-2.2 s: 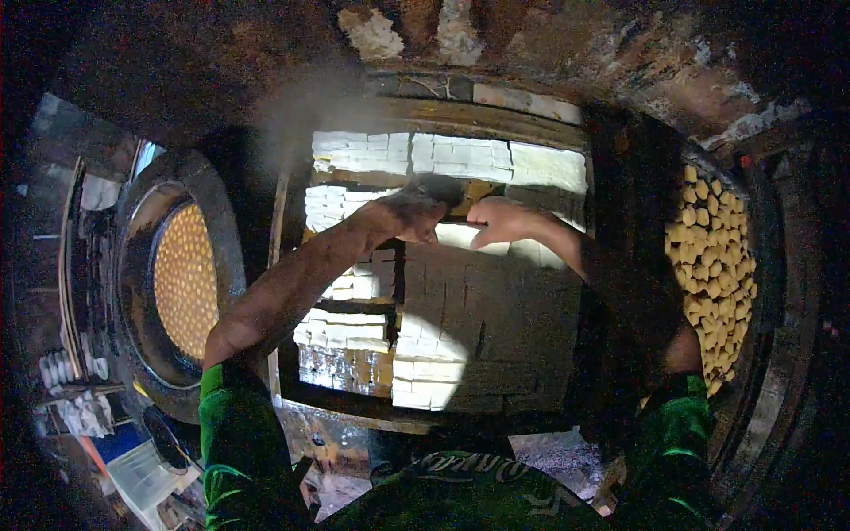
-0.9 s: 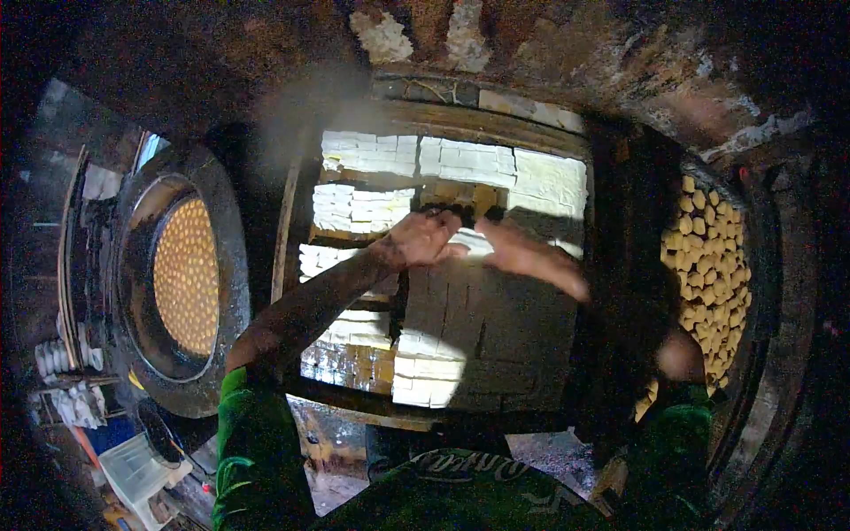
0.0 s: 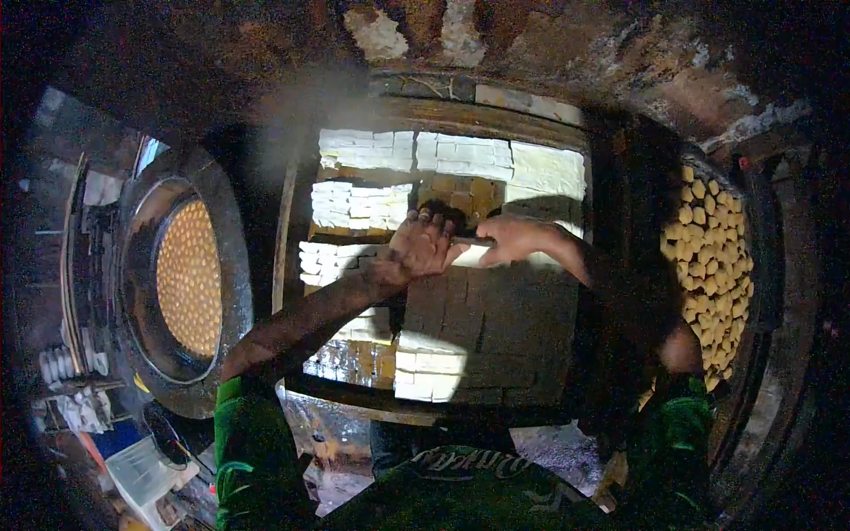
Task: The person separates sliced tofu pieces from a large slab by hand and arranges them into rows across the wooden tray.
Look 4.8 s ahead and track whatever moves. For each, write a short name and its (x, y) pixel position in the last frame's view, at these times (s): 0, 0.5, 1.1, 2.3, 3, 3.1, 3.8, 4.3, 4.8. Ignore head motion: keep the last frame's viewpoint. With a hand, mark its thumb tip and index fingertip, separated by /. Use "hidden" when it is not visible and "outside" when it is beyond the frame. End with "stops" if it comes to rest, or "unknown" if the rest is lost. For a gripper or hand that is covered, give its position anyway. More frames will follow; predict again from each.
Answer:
bunch of white tofu slices: (465, 251) (465, 254) (467, 255) (464, 269) (465, 275) (466, 275) (464, 285) (465, 296) (466, 302)
left hand: (462, 249)/(448, 219) (464, 258)/(443, 229) (464, 277)/(448, 241) (467, 273)/(449, 237) (463, 293)/(448, 249) (462, 298)/(459, 247) (454, 287)/(455, 263) (447, 303)/(460, 276) (448, 309)/(458, 276)
right hand: (482, 267)/(485, 247) (486, 273)/(482, 244) (481, 279)/(473, 242) (484, 276)/(477, 252) (490, 289)/(473, 267) (484, 295)/(468, 264) (492, 277)/(486, 261) (486, 295)/(472, 272) (499, 293)/(483, 277)

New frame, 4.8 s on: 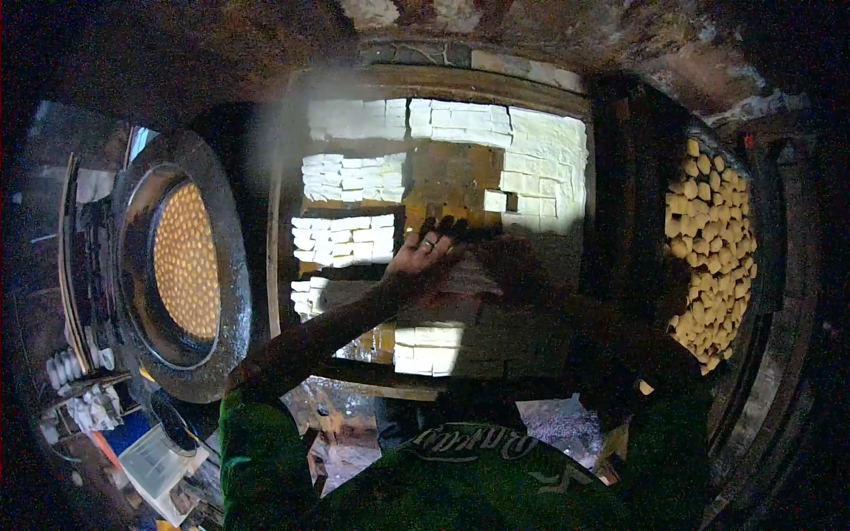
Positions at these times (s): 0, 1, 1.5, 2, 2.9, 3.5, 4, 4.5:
bunch of white tofu slices: (465, 273) (465, 270) (480, 276) (480, 271) (456, 265) (446, 266) (444, 267) (428, 271)
left hand: (446, 281)/(456, 247) (433, 263)/(452, 249) (462, 281)/(473, 247) (467, 277)/(473, 248) (422, 263)/(434, 239) (414, 262)/(423, 245) (412, 270)/(424, 248) (401, 280)/(412, 241)
right hand: (499, 264)/(482, 248) (473, 276)/(472, 236) (487, 281)/(492, 235) (483, 285)/(490, 238) (473, 294)/(492, 241) (454, 274)/(461, 249) (460, 263)/(453, 244) (431, 267)/(432, 238)

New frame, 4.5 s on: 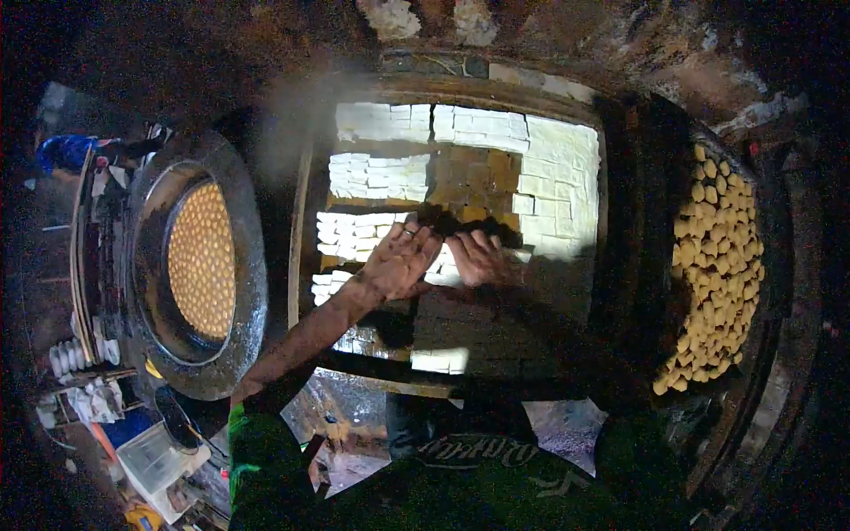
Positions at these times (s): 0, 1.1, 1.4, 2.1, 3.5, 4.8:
bunch of white tofu slices: (449, 267) (475, 266) (478, 269) (482, 170) stops
bunch of white tofu slices: hidden (465, 313) (465, 313) (465, 313) (475, 260) (485, 259)
left hand: (422, 276)/(434, 238) (447, 264)/(460, 236) (457, 264)/(473, 241) (481, 194)/(475, 142) (458, 250)/(466, 239) (474, 254)/(479, 246)
right hand: (452, 263)/(453, 235) (494, 284)/(500, 242) (499, 265)/(495, 244) (487, 195)/(492, 146) (483, 255)/(479, 240) (504, 254)/(500, 239)

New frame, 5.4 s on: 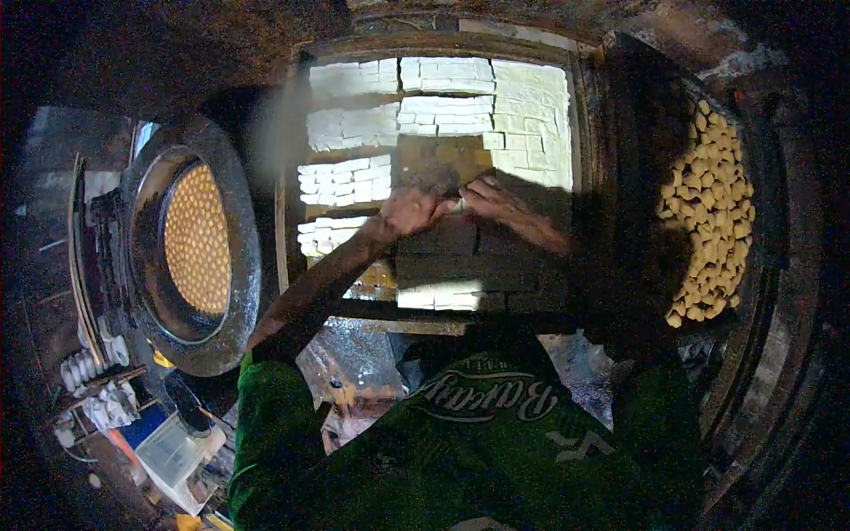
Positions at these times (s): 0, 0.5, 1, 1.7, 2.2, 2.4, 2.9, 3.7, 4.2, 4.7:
bunch of white tofu slices: (453, 208) (457, 206) (455, 211) (455, 212) (450, 234) (451, 237) stops
left hand: (451, 204)/(450, 180) (454, 208)/(447, 193) (443, 221)/(448, 198) (463, 214)/(453, 194) (438, 239)/(439, 217) (430, 231)/(432, 207) (455, 246)/(434, 203) (447, 234)/(433, 209) (459, 244)/(441, 209) (451, 243)/(447, 220)
right hand: (475, 211)/(464, 195) (464, 210)/(462, 195) (472, 216)/(472, 205) (458, 217)/(467, 199) (459, 240)/(456, 217) (459, 249)/(457, 223) (453, 240)/(448, 217) (452, 251)/(451, 221) (457, 255)/(448, 219) (454, 251)/(446, 210)

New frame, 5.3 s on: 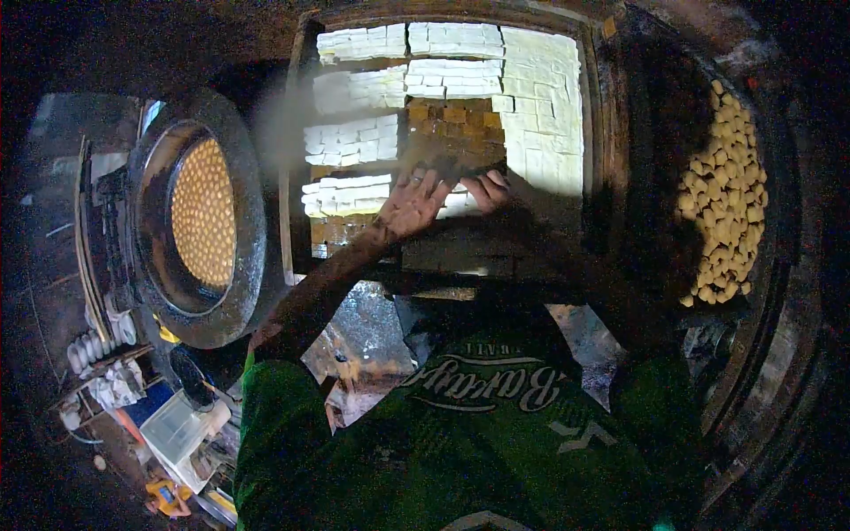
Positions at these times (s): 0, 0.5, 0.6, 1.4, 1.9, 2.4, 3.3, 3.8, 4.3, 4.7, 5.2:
bunch of white tofu slices: (457, 200) (458, 203) (458, 205) (457, 209) (455, 221) (457, 236) (455, 155) (457, 135) (460, 132) (464, 135) (466, 135)
left hand: (439, 200)/(452, 179) (440, 199)/(453, 183) (437, 202)/(450, 187) (464, 214)/(451, 204) (441, 221)/(450, 194) (433, 225)/(448, 207) (450, 179)/(451, 136) (449, 154)/(446, 110) (458, 155)/(449, 104) (472, 156)/(466, 109) (473, 157)/(462, 111)
right hand: (474, 204)/(468, 185) (476, 210)/(470, 187) (469, 214)/(466, 188) (467, 206)/(463, 202) (464, 238)/(464, 212) (465, 246)/(462, 224) (464, 179)/(456, 133) (464, 151)/(462, 105) (479, 154)/(475, 96) (500, 135)/(481, 108) (480, 147)/(478, 110)

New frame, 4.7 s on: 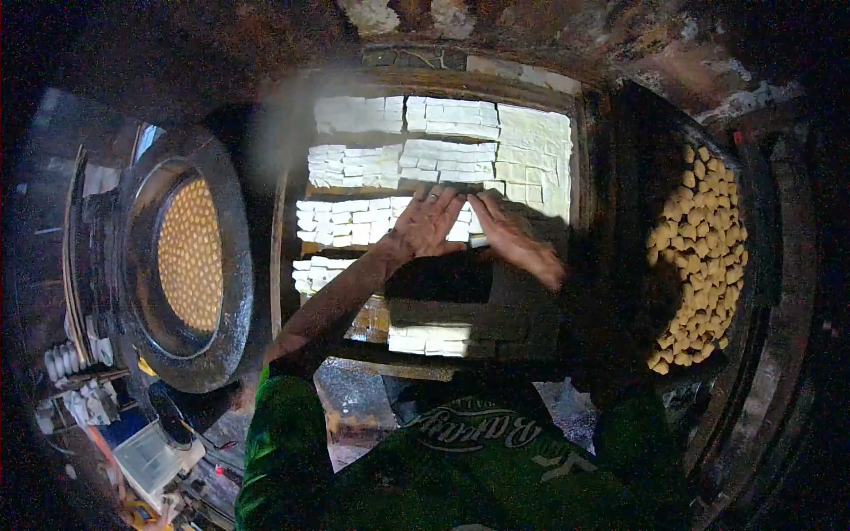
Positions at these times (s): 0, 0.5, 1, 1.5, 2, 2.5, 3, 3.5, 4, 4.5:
bunch of white tofu slices: (454, 222) (457, 221) (442, 220) stops
left hand: (462, 245)/(458, 197) (462, 245)/(454, 197) (421, 246)/(415, 197) (409, 242)/(405, 193) (398, 230)/(402, 199) (433, 249)/(432, 191) (430, 270)/(426, 230) (419, 315)/(424, 299) (429, 302)/(436, 281) (430, 309)/(444, 293)
right hand: (490, 225)/(473, 196) (470, 236)/(470, 198) (438, 248)/(438, 190) (430, 249)/(432, 185) (421, 240)/(424, 198) (451, 247)/(454, 188) (455, 257)/(461, 219) (462, 322)/(461, 301) (470, 321)/(459, 308) (455, 319)/(448, 304)

